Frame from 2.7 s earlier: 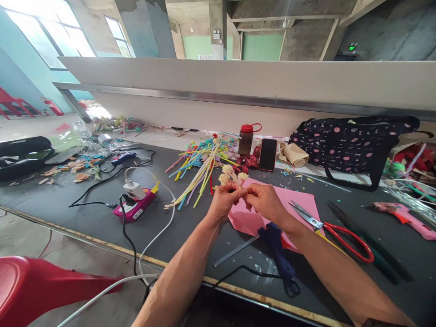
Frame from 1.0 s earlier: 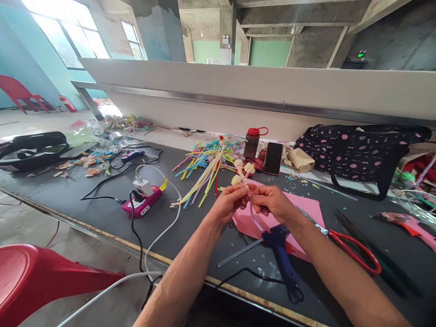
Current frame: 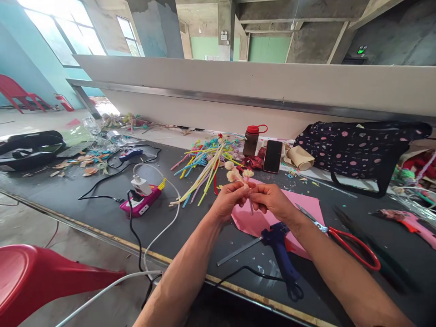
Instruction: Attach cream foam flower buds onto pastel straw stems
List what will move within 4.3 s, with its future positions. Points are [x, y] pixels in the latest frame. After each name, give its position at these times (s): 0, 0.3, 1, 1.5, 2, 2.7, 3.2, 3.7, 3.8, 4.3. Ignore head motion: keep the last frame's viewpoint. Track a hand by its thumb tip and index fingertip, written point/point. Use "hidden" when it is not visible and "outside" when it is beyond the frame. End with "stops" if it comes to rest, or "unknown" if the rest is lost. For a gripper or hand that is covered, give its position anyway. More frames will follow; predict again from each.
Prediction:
left hand: [249, 189]/[252, 189] [249, 191]/[249, 194] [251, 191]/[247, 193] [246, 186]/[251, 184] [247, 188]/[248, 189] [249, 188]/[253, 187] [250, 192]/[247, 195] [250, 190]/[243, 192] [250, 189]/[242, 192] [249, 188]/[252, 184]

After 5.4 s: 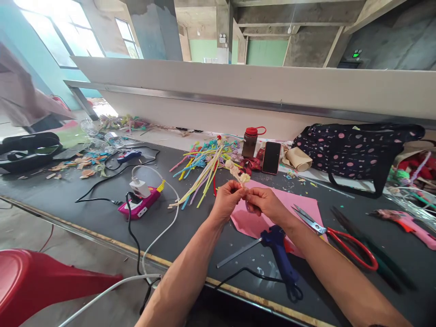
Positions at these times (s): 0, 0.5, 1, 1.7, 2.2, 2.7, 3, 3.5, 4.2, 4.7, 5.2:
cream flower bud sprig with pink stem: [241, 179] [241, 180] [241, 179] [236, 183] [236, 183] [237, 183] [225, 180] [229, 181] [235, 184] [233, 185] [237, 181]
left hand: [248, 190]/[242, 192] [247, 188]/[248, 187] [250, 190]/[252, 192] [249, 190]/[250, 195] [249, 191]/[250, 195] [250, 193]/[246, 199] [243, 184]/[242, 191] [245, 187]/[244, 193] [247, 191]/[246, 199] [246, 191]/[247, 199] [245, 189]/[249, 188]
right hand: [246, 196]/[247, 203] [249, 195]/[248, 201] [248, 195]/[247, 202] [252, 195]/[250, 198] [255, 195]/[252, 197] [255, 194]/[252, 197] [250, 194]/[249, 192] [250, 196]/[248, 191] [250, 192]/[249, 194] [249, 193]/[250, 194] [252, 190]/[251, 191]

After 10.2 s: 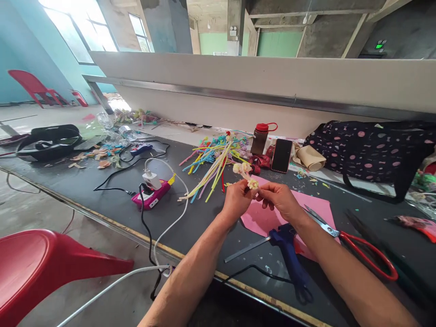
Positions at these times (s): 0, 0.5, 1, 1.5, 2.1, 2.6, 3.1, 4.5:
left hand: [256, 190]/[255, 193] [258, 188]/[256, 192] [259, 186]/[260, 187] [257, 187]/[258, 188] [260, 188]/[261, 189] [260, 187]/[259, 192] [259, 186]/[254, 193] [255, 181]/[252, 187]

